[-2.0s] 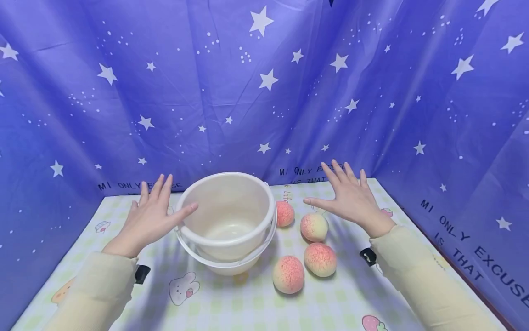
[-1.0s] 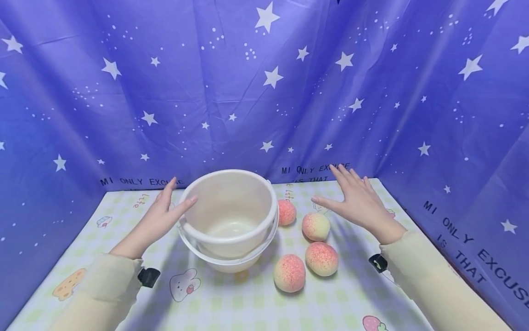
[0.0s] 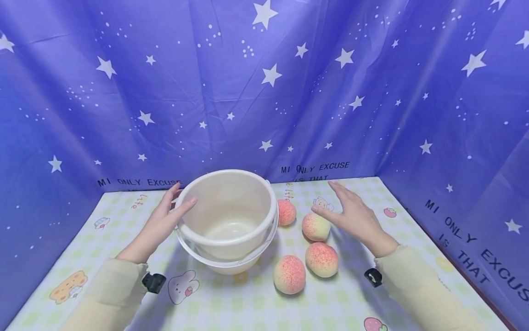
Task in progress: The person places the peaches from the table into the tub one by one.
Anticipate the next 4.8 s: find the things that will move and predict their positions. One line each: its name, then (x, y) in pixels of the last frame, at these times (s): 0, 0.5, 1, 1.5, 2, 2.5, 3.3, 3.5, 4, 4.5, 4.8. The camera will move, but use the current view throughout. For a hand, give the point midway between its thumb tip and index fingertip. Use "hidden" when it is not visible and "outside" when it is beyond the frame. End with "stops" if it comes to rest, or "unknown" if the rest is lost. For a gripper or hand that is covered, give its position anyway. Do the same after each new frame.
yellow and pink peach: (316, 228) (316, 228) (316, 228) (316, 228) (316, 227) (314, 226) (313, 226) (313, 226) (315, 225) (317, 219) (316, 216)
left hand: (191, 191) (192, 194) (193, 194) (195, 196) (191, 202) stops
right hand: (331, 193) (326, 201) (325, 208) (323, 212) (320, 217) (317, 219) (315, 220) (315, 220) (317, 218) (319, 212) (319, 210)

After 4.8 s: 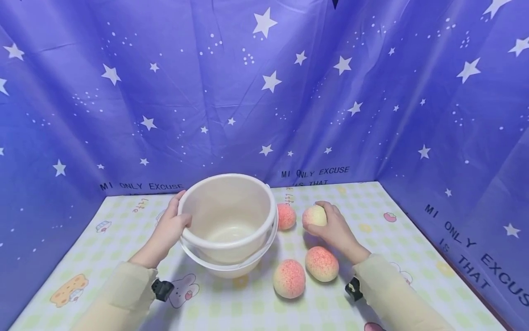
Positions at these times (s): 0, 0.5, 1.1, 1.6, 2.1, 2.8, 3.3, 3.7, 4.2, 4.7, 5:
yellow and pink peach: (316, 220) (317, 217) (319, 211) (318, 209) (317, 206) (317, 196) (316, 190) (314, 187) (308, 184) (300, 183) (293, 184)
right hand: (319, 214) (321, 212) (323, 206) (322, 205) (320, 201) (318, 194) (317, 187) (316, 184) (310, 181) (300, 181) (294, 183)

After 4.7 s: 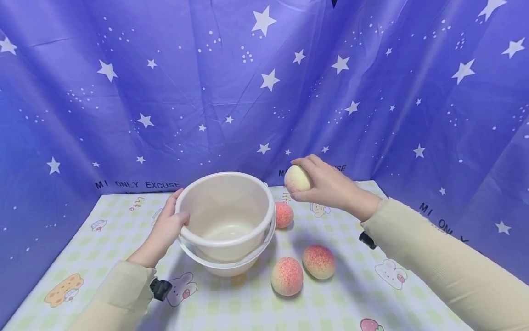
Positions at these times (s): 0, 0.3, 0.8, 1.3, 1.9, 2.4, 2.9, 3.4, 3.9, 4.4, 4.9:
yellow and pink peach: (298, 181) (291, 183) (283, 183) (273, 184) (258, 187) (252, 191) (246, 191) (240, 193) (232, 196) (227, 199) (219, 198)
right hand: (299, 179) (292, 181) (282, 181) (274, 183) (258, 187) (251, 191) (245, 190) (239, 191) (231, 195) (226, 198) (219, 197)

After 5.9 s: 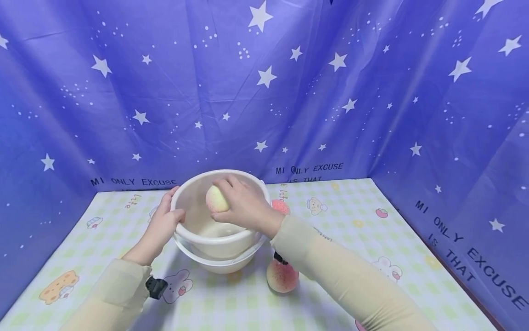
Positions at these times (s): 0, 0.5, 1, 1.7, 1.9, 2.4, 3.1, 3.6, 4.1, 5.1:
yellow and pink peach: (218, 200) (217, 205) (225, 215) (236, 230) stops
right hand: (219, 199) (217, 198) (218, 193) (229, 193) (237, 196) (257, 207) (275, 230) (278, 243) (277, 257) (276, 267)

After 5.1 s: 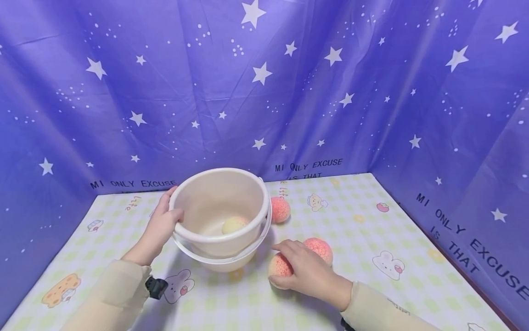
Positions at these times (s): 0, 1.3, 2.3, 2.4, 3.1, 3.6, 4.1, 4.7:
pink speckled peach: (284, 271) (282, 273) (283, 273) (283, 273) (283, 272) (283, 269) (285, 264) (286, 259)
right hand: (277, 264) (275, 274) (275, 274) (275, 274) (275, 274) (276, 271) (280, 266) (281, 260)

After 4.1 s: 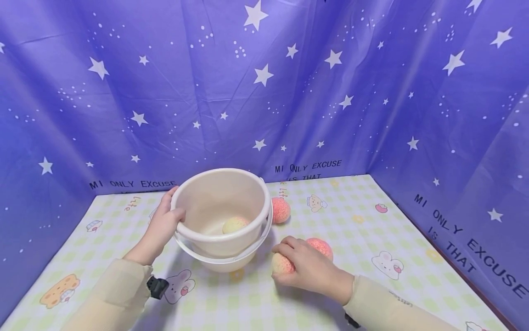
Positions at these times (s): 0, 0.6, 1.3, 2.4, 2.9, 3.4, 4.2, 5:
pink speckled peach: (286, 264) (288, 259) (290, 247) (294, 233) (293, 226) (292, 221) (288, 212) (283, 209)
right hand: (281, 265) (282, 260) (283, 247) (288, 232) (288, 225) (287, 220) (282, 212) (277, 208)

